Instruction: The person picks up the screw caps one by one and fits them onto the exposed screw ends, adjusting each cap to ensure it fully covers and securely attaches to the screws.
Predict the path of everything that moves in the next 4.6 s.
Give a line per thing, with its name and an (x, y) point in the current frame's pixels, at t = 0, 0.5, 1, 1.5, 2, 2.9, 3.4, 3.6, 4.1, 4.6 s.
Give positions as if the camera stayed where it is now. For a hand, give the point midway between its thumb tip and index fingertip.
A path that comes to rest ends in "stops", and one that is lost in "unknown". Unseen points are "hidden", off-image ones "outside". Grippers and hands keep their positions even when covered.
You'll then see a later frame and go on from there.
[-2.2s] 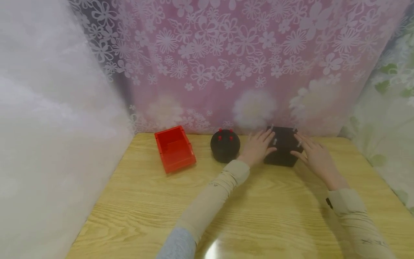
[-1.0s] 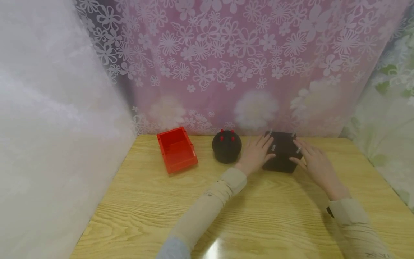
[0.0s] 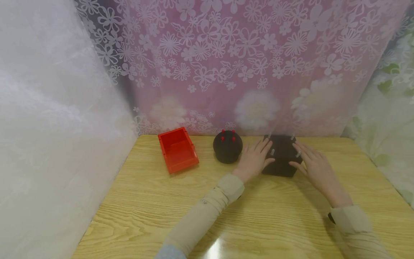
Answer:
black square box with four screws: (281, 155) (279, 157) (278, 159) (275, 161) (273, 163) (267, 166) (264, 168) (262, 168) (258, 170) (254, 170)
right hand: (296, 154) (294, 156) (293, 159) (291, 160) (289, 163) (283, 166) (279, 168) (278, 168) (273, 169) (269, 170)

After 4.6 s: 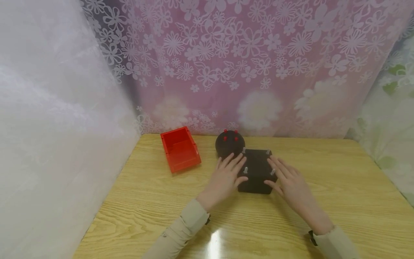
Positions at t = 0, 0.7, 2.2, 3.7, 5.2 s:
black square box with four screws: (256, 170) (250, 171) (238, 172) (234, 172) (235, 171)
left hand: (251, 168) (245, 169) (232, 170) (228, 169) (184, 136)
right hand: (271, 170) (267, 173) (254, 172) (248, 171) (247, 171)

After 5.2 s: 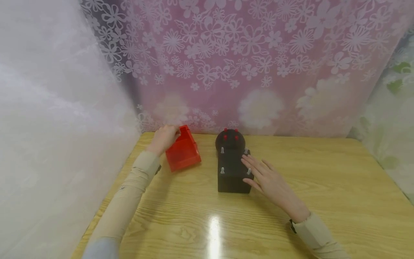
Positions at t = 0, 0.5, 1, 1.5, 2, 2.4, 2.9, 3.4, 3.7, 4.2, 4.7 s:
small red screw cap: hidden hidden hidden hidden hidden hidden (189, 147) (194, 148) (198, 150) (206, 150) (215, 148)
left hand: (184, 135) (180, 138) (181, 143) (181, 142) (184, 144) (188, 146) (193, 148) (198, 148) (202, 149) (210, 147) (219, 145)

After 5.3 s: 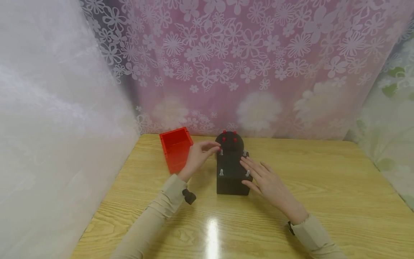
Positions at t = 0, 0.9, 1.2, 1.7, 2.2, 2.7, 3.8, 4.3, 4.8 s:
left hand: (224, 147) (227, 147) (227, 148) (227, 150) (222, 145) (209, 140) (185, 136) (180, 144) (180, 147)

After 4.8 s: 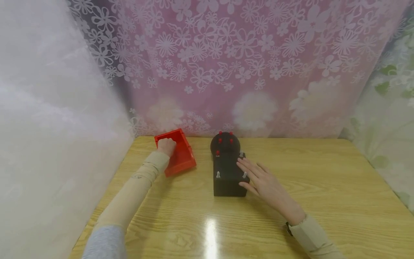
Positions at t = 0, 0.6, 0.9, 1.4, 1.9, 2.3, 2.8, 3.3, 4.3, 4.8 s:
small red screw cap: hidden hidden hidden hidden hidden (185, 149) (191, 148) (206, 144) (230, 142) (239, 148)
left hand: (176, 148) (176, 149) (178, 149) (182, 149) (187, 149) (190, 149) (197, 146) (211, 142) (234, 140) (244, 144)

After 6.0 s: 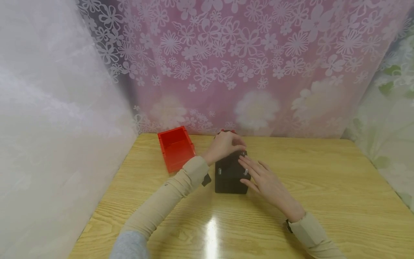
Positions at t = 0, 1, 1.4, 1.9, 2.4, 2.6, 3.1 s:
left hand: (250, 147) (243, 139) (226, 134) (198, 126) (184, 132) (183, 137) (179, 144)

